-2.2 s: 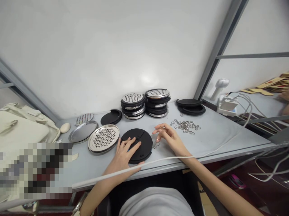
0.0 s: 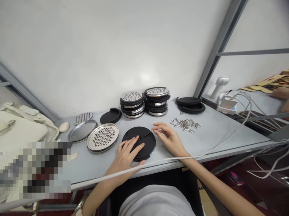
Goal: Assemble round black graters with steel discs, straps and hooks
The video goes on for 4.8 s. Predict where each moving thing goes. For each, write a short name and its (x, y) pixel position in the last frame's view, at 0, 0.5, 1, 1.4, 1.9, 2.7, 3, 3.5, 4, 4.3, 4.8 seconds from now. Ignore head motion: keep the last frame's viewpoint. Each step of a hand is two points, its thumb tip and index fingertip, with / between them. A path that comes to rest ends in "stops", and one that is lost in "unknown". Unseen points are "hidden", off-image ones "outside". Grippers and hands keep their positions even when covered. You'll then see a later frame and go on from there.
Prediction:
small metal hook: (154, 130) (156, 132) (155, 133) (155, 131) (155, 133) (153, 129) (146, 138) (144, 152) (145, 158) (146, 160) (147, 140)
left hand: (141, 160)/(144, 145) (141, 160)/(145, 145) (141, 160)/(145, 145) (141, 160)/(145, 145) (141, 160)/(145, 145) (141, 160)/(145, 145) (140, 157)/(141, 141) (140, 156)/(141, 154) (138, 159)/(143, 157) (139, 159)/(145, 159) (142, 157)/(143, 145)
right hand: (156, 131)/(153, 129) (157, 130)/(153, 129) (157, 132)/(153, 129) (157, 131)/(156, 127) (157, 131)/(154, 129) (157, 131)/(158, 132) (153, 137)/(155, 139) (149, 150)/(150, 152) (149, 160)/(141, 153) (150, 163)/(147, 163) (151, 142)/(151, 144)

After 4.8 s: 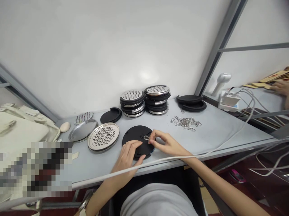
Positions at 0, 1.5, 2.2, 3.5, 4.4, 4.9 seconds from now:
small metal hook: (147, 139) (154, 133) (152, 132) (153, 132) (154, 133) (154, 134)
left hand: (143, 156)/(143, 144) (144, 163)/(149, 151) (145, 163)/(149, 145) (145, 163)/(149, 146) (146, 164)/(150, 147) (147, 164)/(150, 147)
right hand: (151, 141)/(152, 143) (155, 134)/(156, 139) (154, 133)/(157, 139) (155, 134)/(152, 133) stops

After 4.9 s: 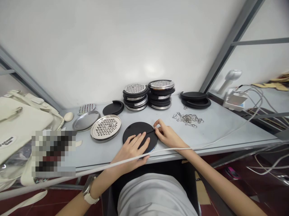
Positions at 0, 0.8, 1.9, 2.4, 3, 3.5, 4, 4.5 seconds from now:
right hand: (156, 128)/(154, 128) (156, 127)/(156, 132) stops

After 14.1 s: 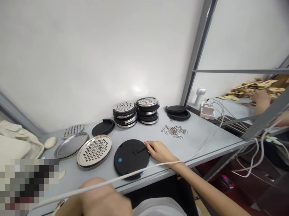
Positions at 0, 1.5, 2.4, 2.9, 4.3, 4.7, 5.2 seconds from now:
left hand: outside (142, 147)/(141, 147) (143, 146)/(143, 145) (143, 147)/(145, 143) stops

